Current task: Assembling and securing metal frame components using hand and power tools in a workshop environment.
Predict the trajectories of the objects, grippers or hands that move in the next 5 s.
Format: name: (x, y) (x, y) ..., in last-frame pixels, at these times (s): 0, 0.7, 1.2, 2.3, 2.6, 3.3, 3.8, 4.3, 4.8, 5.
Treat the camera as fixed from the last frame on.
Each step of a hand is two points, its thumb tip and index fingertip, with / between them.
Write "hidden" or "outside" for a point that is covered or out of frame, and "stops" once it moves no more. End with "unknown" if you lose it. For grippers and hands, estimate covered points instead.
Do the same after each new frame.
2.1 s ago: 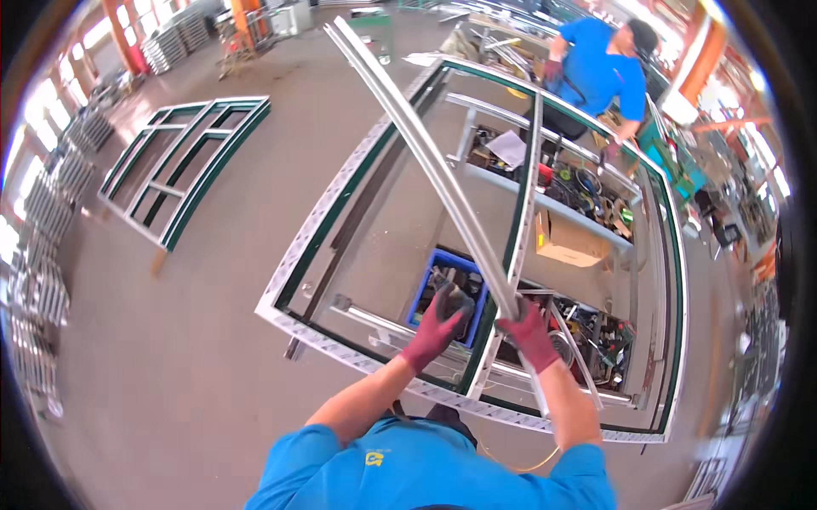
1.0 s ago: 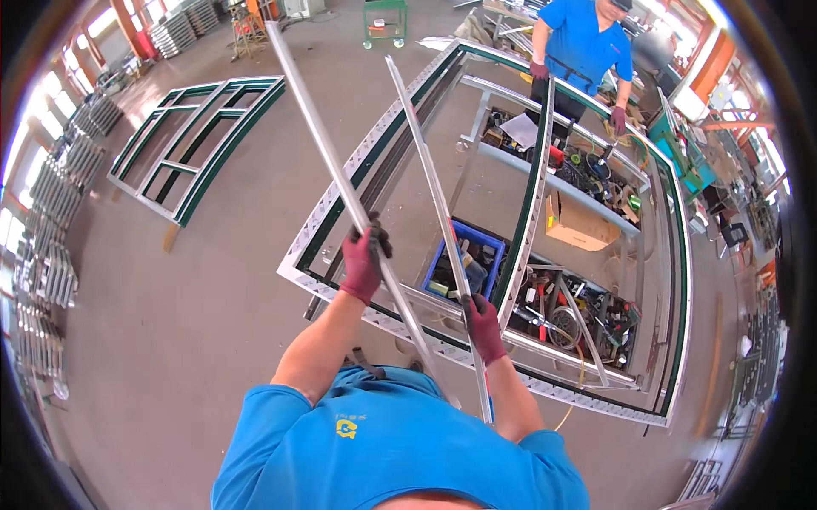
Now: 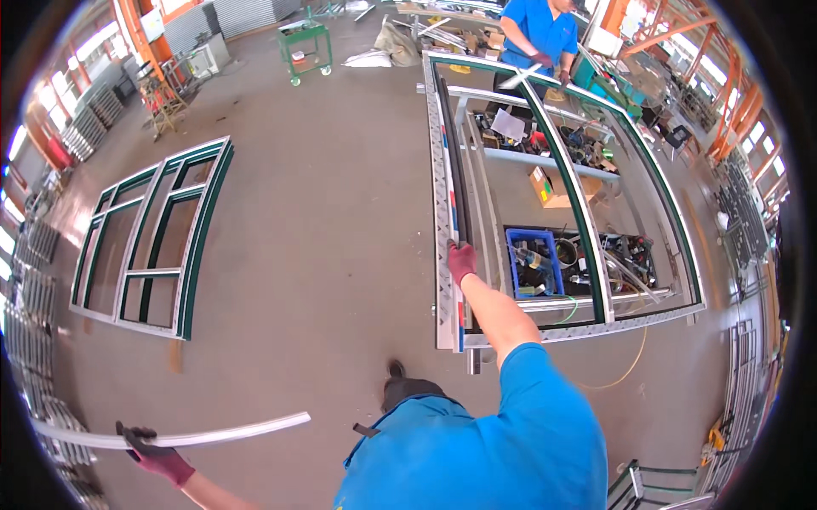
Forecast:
long aluminum strip with printed film: (453, 217) (458, 206) (458, 181) (449, 160) (452, 159) (442, 102) stops
long aluminum strip with printed film: (140, 442) (122, 317) (192, 196) (303, 59) (314, 45) (446, 101) (556, 123) (568, 187) (528, 160) (532, 149)
left hand: (125, 431)/(120, 421) (133, 309)/(137, 312) (202, 195)/(204, 202) (307, 73)/(306, 70) (319, 62)/(317, 60) (403, 91)/(411, 84) (537, 95)/(541, 99) (583, 140)/(581, 145) (532, 102)/(532, 110) (528, 99)/(526, 106)
right hand: (449, 240)/(456, 248) (456, 219)/(460, 224) (457, 175)/(458, 177) (430, 161)/(453, 161) (434, 162)/(456, 164) (445, 85)/(449, 90) (520, 106)/(523, 112) (499, 187)/(508, 193) (523, 230)/(541, 228) (546, 206)/(561, 201)

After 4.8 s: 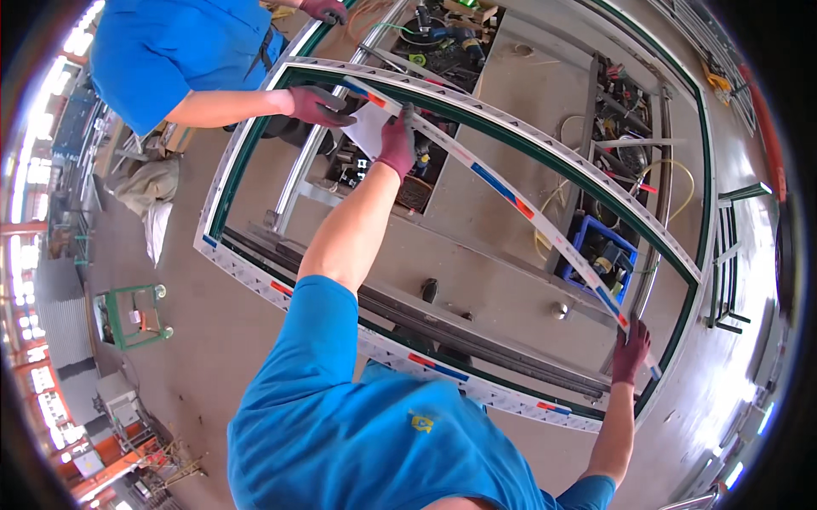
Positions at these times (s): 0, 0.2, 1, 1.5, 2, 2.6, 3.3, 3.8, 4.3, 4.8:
long aluminum strip with printed film: (511, 198) (485, 164) (477, 138) (491, 140) (499, 135) (505, 136) (629, 188) stops
left hand: (409, 104)/(413, 107) (373, 92)/(377, 99) (374, 79)/(372, 83) (374, 82)/(377, 82) (349, 78)/(358, 86) (432, 118)/(423, 105) (455, 126)/(460, 95) (525, 406)/(554, 384) (539, 396)/(578, 357) (548, 389)/(574, 360)
right hand: (622, 333)/(634, 314) (614, 270)/(622, 247) (585, 209)/(590, 187) (592, 204)/(601, 185) (577, 186)/(597, 157) (569, 185)/(587, 164) (539, 384)/(552, 383) outside outside outside

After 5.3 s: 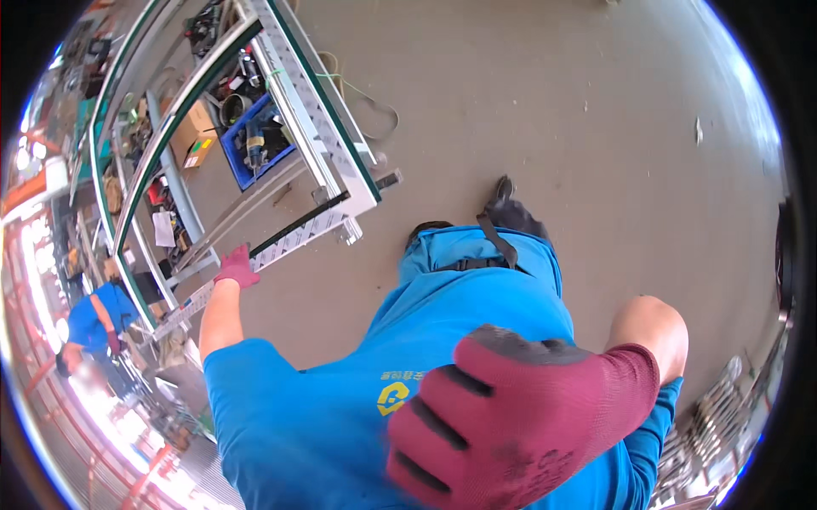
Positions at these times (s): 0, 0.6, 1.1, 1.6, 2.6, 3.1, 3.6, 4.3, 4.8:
short green and white profile block: hidden hidden hidden hidden (188, 62) (199, 90) (191, 116) stops
wooden-handled hammer: hidden hidden hidden hidden (225, 83) (225, 83) (221, 84) (217, 85) (151, 100)
left hand: (258, 279)/(250, 243) (342, 108)/(296, 110) (302, 27)/(278, 52) (285, 31)/(281, 45) (193, 47)/(192, 79) (191, 83)/(205, 103) (187, 109)/(199, 119) (180, 110)/(193, 106) (183, 106)/(194, 108)
right hand: (448, 466)/(444, 443) outside outside (243, 65)/(243, 62) (194, 47)/(184, 62) (239, 70)/(231, 75) (255, 78)/(240, 84) (225, 91)/(219, 90) (153, 106)/(153, 116)

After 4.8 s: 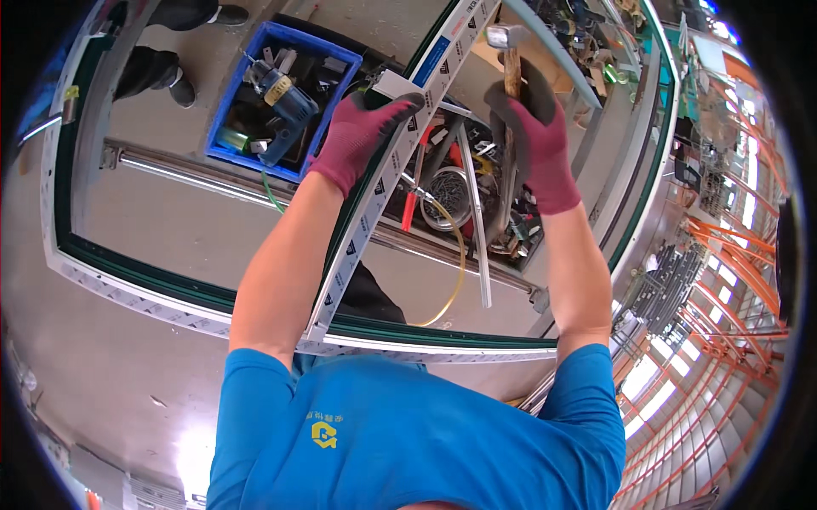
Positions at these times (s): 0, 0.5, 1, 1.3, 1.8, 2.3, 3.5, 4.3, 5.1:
short green and white profile block: (394, 87) (384, 94) (391, 95) (402, 91) (405, 90) (406, 90) (419, 92) (416, 91) (388, 78)
wooden-handled hammer: (512, 108) (426, 74) (424, 69) (443, 45) (467, 32) (448, 27) (466, 24) outside (523, 63)
left hand: (413, 103)/(402, 101) (423, 105)/(413, 90) (428, 105)/(395, 94) (421, 104)/(394, 93) (422, 104)/(393, 95) (428, 103)/(390, 94) (442, 107)/(397, 99) (442, 105)/(390, 102) (414, 86)/(372, 83)
right hand: (500, 92)/(500, 68) (389, 88)/(400, 52) (394, 87)/(401, 58) (411, 62)/(419, 47) (428, 47)/(434, 26) (401, 50)/(412, 32) (434, 49)/(425, 22) (367, 7)/outside (437, 9)/outside

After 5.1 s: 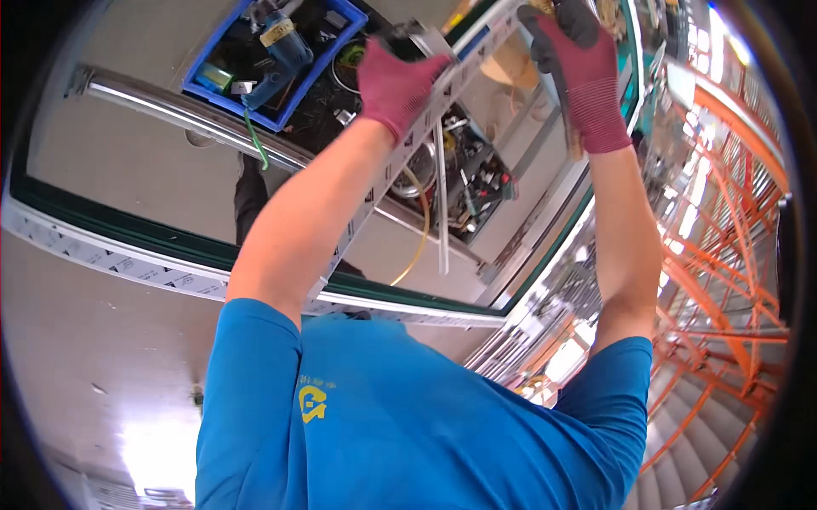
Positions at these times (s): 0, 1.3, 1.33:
left hand: (446, 57)/(397, 43) (280, 153)/(260, 119) (274, 136)/(251, 102)
right hand: (521, 9)/outside (353, 137)/(365, 129) (357, 139)/(370, 129)

